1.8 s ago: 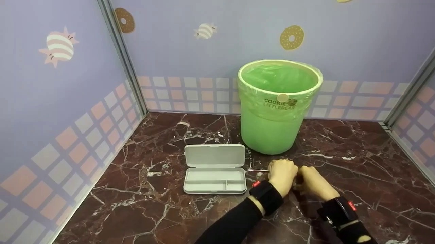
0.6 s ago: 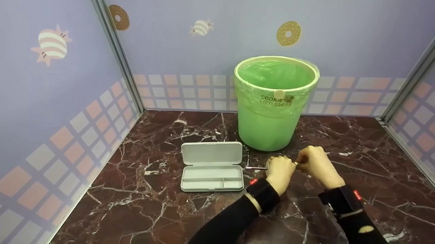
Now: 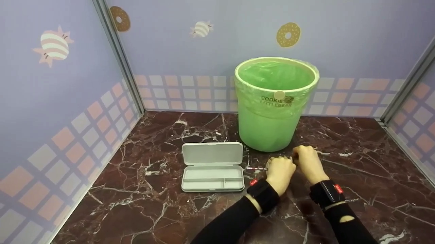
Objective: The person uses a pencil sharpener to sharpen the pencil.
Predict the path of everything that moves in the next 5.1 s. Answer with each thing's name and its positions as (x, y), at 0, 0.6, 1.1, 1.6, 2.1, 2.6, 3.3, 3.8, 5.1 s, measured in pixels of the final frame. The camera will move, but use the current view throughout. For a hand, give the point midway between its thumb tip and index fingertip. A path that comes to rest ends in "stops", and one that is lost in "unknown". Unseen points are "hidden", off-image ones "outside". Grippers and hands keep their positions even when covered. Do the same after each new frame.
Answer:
right hand: (293, 156) (290, 167) (293, 180) (299, 181) (296, 172) (294, 162) (293, 158) (292, 162) (294, 179)

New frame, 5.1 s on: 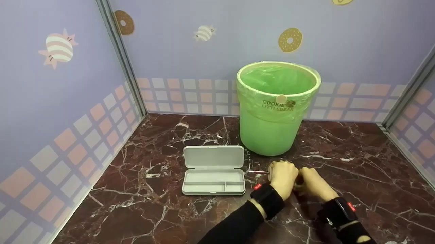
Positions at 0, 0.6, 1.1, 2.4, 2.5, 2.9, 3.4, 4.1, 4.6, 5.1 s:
right hand: (295, 184) (303, 185) (298, 179) (293, 170) (293, 173) (296, 185) (302, 187) (299, 172) (299, 165) (297, 161)

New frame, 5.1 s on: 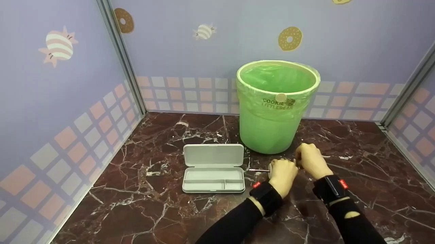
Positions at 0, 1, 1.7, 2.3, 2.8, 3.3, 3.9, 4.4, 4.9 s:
right hand: (296, 159) (293, 173) (297, 184) (300, 178) (298, 169) (297, 160) (296, 162) (295, 166) (293, 176)

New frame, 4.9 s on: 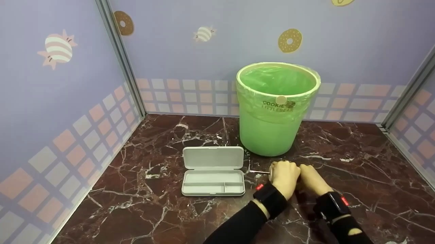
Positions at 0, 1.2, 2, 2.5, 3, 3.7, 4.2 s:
right hand: (294, 178) (299, 179) (299, 163) (296, 165) unknown

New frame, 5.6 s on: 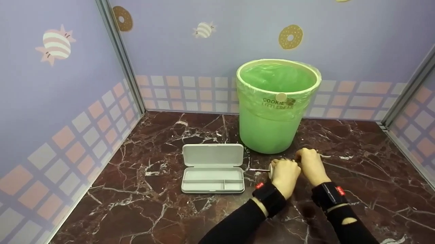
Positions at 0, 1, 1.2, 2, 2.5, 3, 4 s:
right hand: (296, 159) (294, 180) (297, 185) (298, 173) (299, 162) (298, 158) (293, 168)

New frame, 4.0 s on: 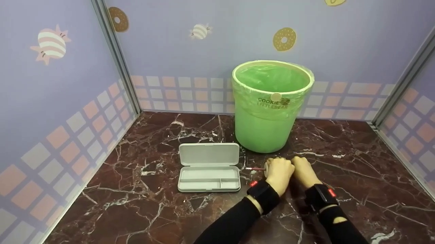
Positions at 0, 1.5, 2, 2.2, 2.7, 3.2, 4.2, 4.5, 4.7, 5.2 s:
right hand: (288, 166) (294, 163) (290, 162) (289, 166) (289, 176) (293, 184) (295, 165) (295, 160) (293, 158) (291, 161)

